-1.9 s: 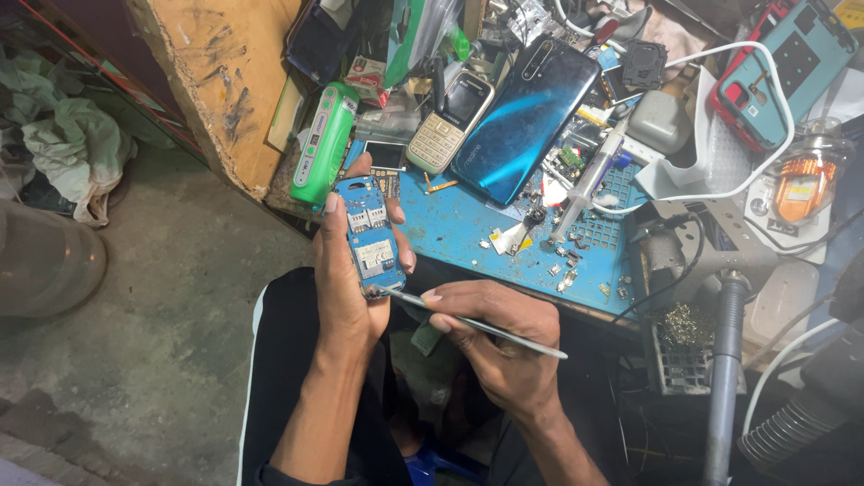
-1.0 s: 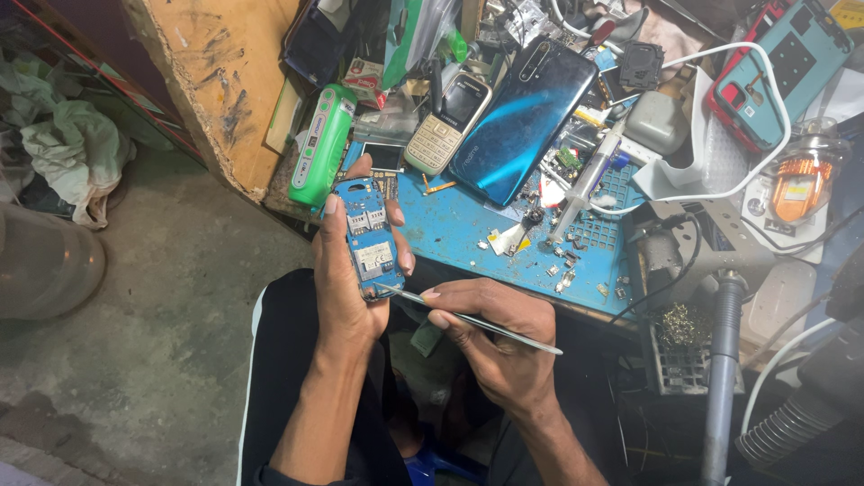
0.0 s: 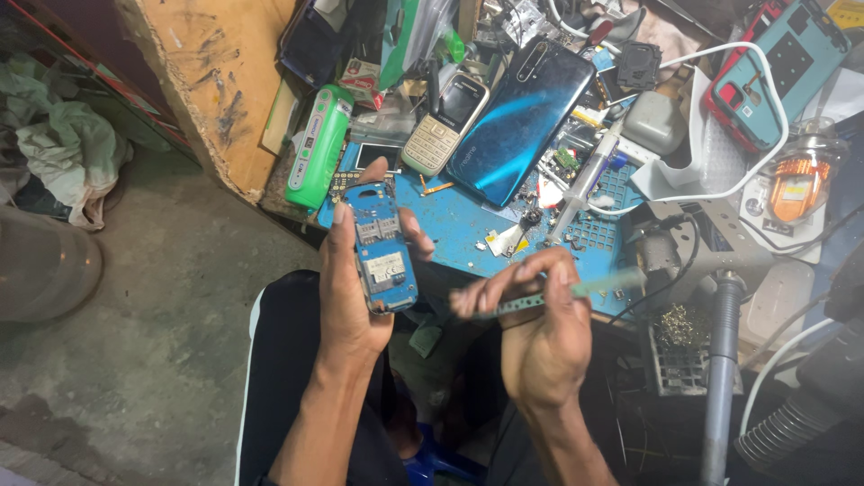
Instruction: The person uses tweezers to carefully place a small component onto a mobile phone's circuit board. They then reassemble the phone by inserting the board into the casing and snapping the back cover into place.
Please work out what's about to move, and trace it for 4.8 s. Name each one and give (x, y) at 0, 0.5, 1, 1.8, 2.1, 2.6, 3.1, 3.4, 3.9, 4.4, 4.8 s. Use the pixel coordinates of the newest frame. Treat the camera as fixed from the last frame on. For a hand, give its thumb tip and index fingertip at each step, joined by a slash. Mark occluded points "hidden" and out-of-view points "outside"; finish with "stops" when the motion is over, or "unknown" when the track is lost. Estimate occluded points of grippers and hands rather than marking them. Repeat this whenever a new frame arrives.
black keypad phone with exposed blue circuit board: (381, 248) (441, 266) (436, 271) (438, 268) (419, 268) (415, 267) (426, 274) (424, 271) (440, 265) (450, 259) (423, 256)
metal tweezers: (547, 297) (510, 279) (506, 289) (512, 282) (497, 283) (480, 289) (488, 277) (492, 283) (510, 281) (518, 279) (507, 277)
left hand: (336, 209)/(380, 168) (408, 227)/(457, 189) (432, 228)/(443, 221) (420, 223)/(433, 210) (393, 222)/(402, 218) (371, 214)/(396, 198) (396, 221)/(402, 228) (397, 221)/(400, 228) (400, 228)/(409, 236) (410, 230)/(422, 217) (399, 229)/(404, 230)
right hand: (568, 269)/(523, 280) (461, 279)/(449, 291) (455, 286)/(446, 295) (456, 290)/(453, 289) (441, 291)/(455, 265) (429, 310)/(436, 267) (482, 275)/(437, 291) (449, 291)/(439, 302) (465, 283)/(454, 290) (473, 278)/(463, 287) (464, 285)/(451, 276)

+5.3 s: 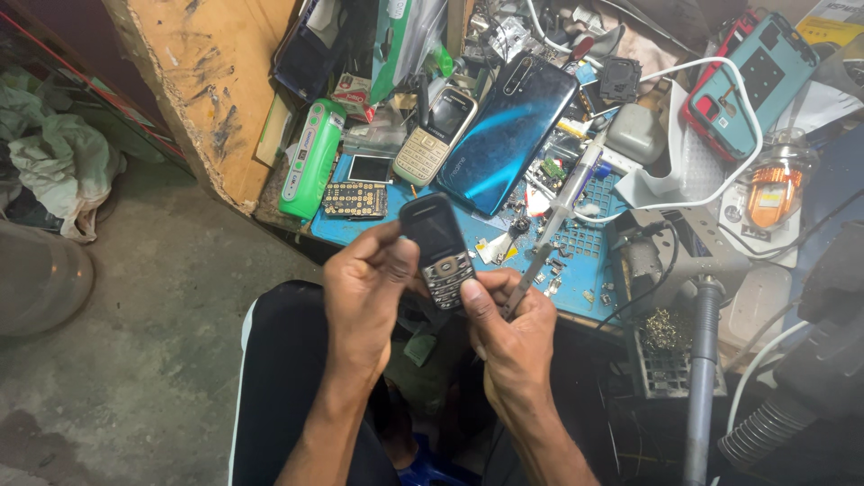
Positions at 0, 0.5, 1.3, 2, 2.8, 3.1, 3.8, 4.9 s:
black keypad phone with exposed blue circuit board: (439, 251) (434, 256) (438, 257) (419, 258) (407, 253) (414, 258) (408, 264) (469, 168)
metal tweezers: (525, 282) (521, 281) (524, 284) (504, 286) (488, 286) (492, 286) (480, 289) (538, 225)
left hand: (412, 247)/(419, 223) (421, 253)/(422, 248) (423, 256)/(427, 234) (392, 226)/(407, 228) (401, 240)/(399, 226) (407, 242)/(408, 229) (391, 246)/(397, 236) (439, 206)/(439, 188)
right hand: (468, 285)/(466, 286) (467, 285)/(460, 288) (465, 285)/(465, 289) (447, 295)/(446, 296) (431, 292)/(431, 288) (438, 294)/(438, 292) (426, 304)/(426, 293) (479, 222)/(473, 218)

